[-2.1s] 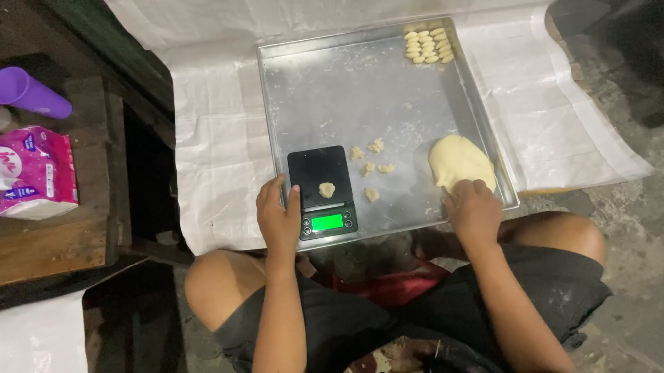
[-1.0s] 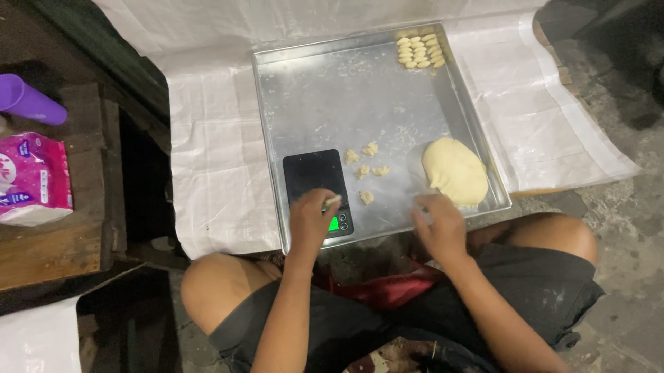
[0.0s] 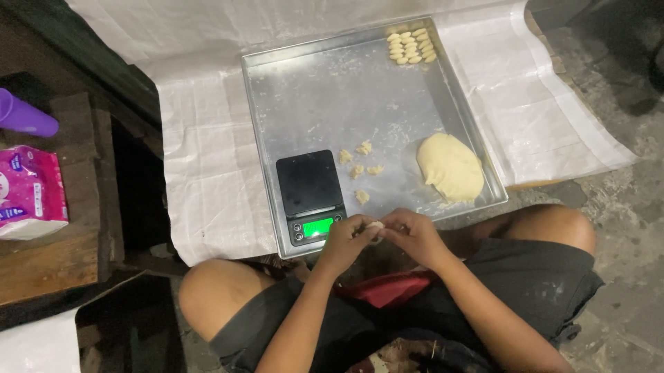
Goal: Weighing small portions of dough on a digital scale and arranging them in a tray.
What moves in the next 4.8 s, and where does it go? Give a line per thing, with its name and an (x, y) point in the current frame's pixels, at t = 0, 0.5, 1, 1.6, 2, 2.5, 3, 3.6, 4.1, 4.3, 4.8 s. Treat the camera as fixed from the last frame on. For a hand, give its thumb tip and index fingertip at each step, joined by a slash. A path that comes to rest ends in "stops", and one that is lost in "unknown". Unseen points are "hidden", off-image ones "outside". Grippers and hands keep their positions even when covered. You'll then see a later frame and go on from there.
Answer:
small dough piece: (376, 227) (356, 208) (334, 188) (307, 191) (307, 191) (307, 191) (310, 191) (367, 223) (353, 211) (319, 194) (319, 193)
left hand: (379, 230)/(382, 224) (363, 208)/(362, 205) (339, 188)/(335, 181) (270, 199)/(265, 190) (276, 194)/(272, 188) (298, 192)/(292, 185) (311, 197)/(304, 188) (370, 227)/(370, 216) (359, 216)/(358, 207) (328, 199)/(322, 188) (289, 189)/(278, 178)
right hand: (380, 229)/(378, 224) (438, 188)/(436, 185) (454, 179)/(455, 183) (442, 179)/(451, 179) (446, 176)/(457, 171) (477, 180)/(463, 172) (457, 178)/(460, 169) (374, 226)/(372, 220) (415, 203)/(413, 207) (453, 174)/(450, 176) (453, 172)/(457, 174)

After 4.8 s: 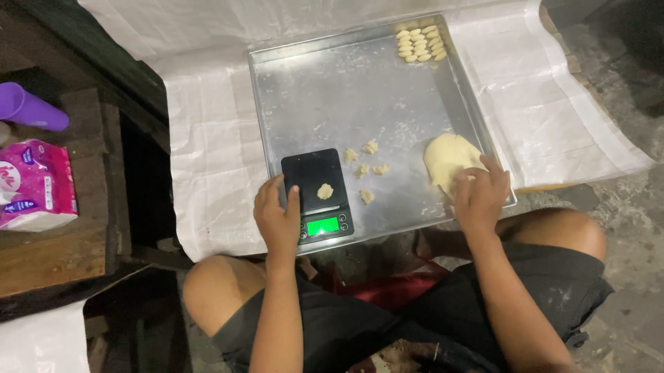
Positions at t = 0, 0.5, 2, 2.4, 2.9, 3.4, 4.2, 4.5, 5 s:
small dough piece: (325, 192) (325, 192) (325, 192) (325, 192) (325, 192) (325, 192) (325, 192) (326, 191) (382, 196)
left hand: (295, 187)/(284, 176) (300, 186)/(297, 181) (307, 184)/(304, 179) (305, 184)/(303, 178) (304, 183)/(302, 177) (304, 185)/(301, 179) (317, 187)/(310, 182) (326, 197)/(317, 190) (384, 202)/(383, 196)
right hand: (462, 173)/(465, 176) (467, 174)/(476, 164) (433, 187)/(443, 179) (437, 184)/(440, 186) (334, 184)/(336, 186) (405, 181)/(410, 180) (436, 187)/(443, 183) stops

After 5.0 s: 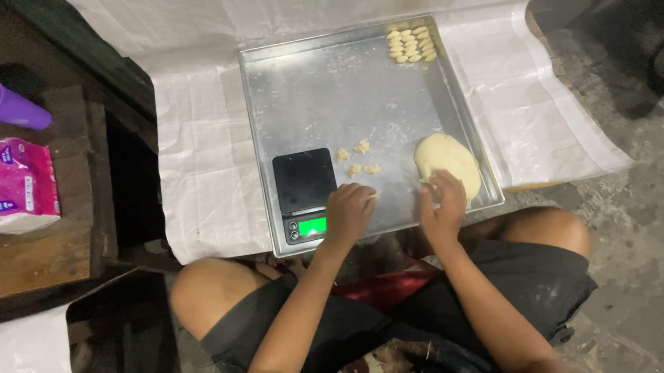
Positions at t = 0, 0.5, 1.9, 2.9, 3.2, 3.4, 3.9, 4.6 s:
small dough piece: hidden hidden hidden (373, 220) (330, 197) (313, 175) stops
left hand: (374, 201)/(373, 194) (344, 213)/(344, 207) (386, 234)/(371, 234) (381, 225)/(382, 212) (338, 201)/(336, 194) (305, 187)/(295, 171) (279, 186)/(274, 177) (282, 185)/(278, 176)
right hand: (422, 187)/(430, 181) (426, 187)/(435, 178) (445, 191)/(444, 185) (388, 215)/(382, 197) (413, 198)/(419, 174) (437, 189)/(443, 172) (435, 194)/(443, 182) (441, 190)/(450, 185)

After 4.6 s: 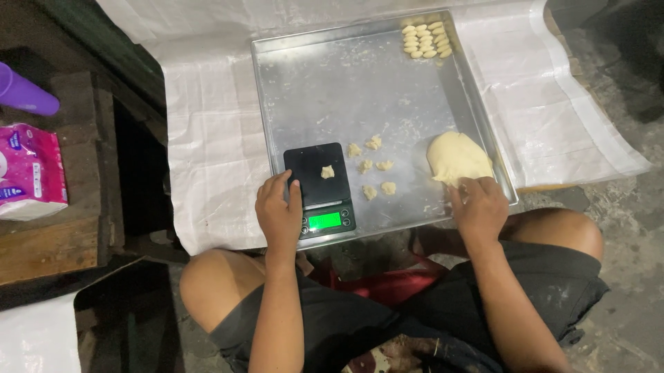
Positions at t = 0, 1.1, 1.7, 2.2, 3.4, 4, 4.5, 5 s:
left hand: (295, 181)/(291, 172) (296, 180)/(294, 171) (296, 179)/(294, 171) (297, 181)/(294, 171) (299, 179)/(294, 167) (300, 179)/(299, 169) (315, 178)/(314, 170) (335, 180)/(334, 180)
right hand: (454, 190)/(464, 186) (457, 187)/(464, 188) (461, 182)/(463, 185) (342, 171)/(338, 167) (452, 193)/(459, 185) (455, 188)/(460, 185) (440, 191)/(447, 173) (437, 192)/(451, 173)

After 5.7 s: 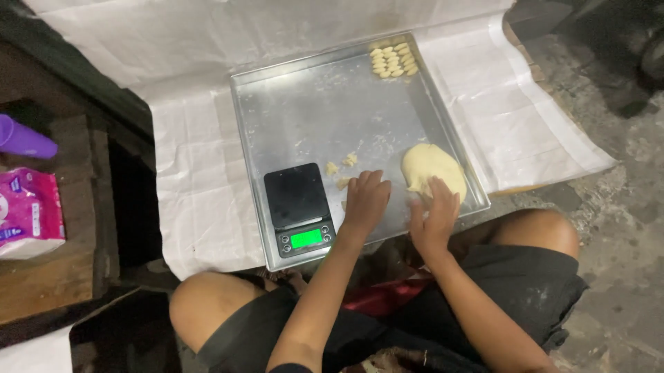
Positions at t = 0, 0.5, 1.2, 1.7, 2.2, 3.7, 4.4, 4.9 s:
small dough piece: (353, 188) (380, 184) stops
small dough piece: hidden hidden hidden hidden (379, 188) (299, 200) (313, 202) (368, 166)
left hand: (385, 192)/(384, 193) (359, 242)/(352, 233) (373, 246)/(360, 243) (371, 247)/(360, 243) (375, 244)/(366, 231) (261, 197)/(264, 193) (318, 209)/(312, 203) (372, 170)/(369, 162)
right hand: (416, 199)/(430, 180) (421, 197)/(426, 183) (425, 197)/(426, 192) (418, 203)/(420, 193) (384, 190)/(392, 168) (443, 194)/(443, 183) (437, 190)/(442, 182) (431, 193)/(439, 182)

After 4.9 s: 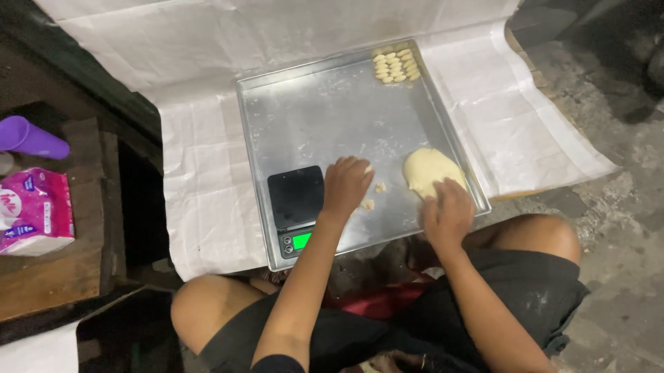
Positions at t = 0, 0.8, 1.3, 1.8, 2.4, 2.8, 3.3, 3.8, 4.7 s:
small dough piece: (368, 169) (380, 161) stops
small dough piece: hidden hidden hidden (360, 193) (297, 201) stops
left hand: (372, 174)/(369, 165) (365, 247)/(353, 242) (371, 249)/(358, 247) (361, 242)/(350, 237) (275, 203)/(280, 209) (274, 203)/(277, 205) (289, 201)/(290, 201) (287, 200)/(289, 201) (283, 198)/(286, 198)
right hand: (430, 196)/(438, 185) (414, 193)/(417, 181) (422, 194)/(421, 191) (361, 196)/(369, 168) (304, 197)/(302, 183) (396, 196)/(402, 182) (417, 197)/(418, 188) (424, 194)/(428, 190) (319, 202)/(325, 198)

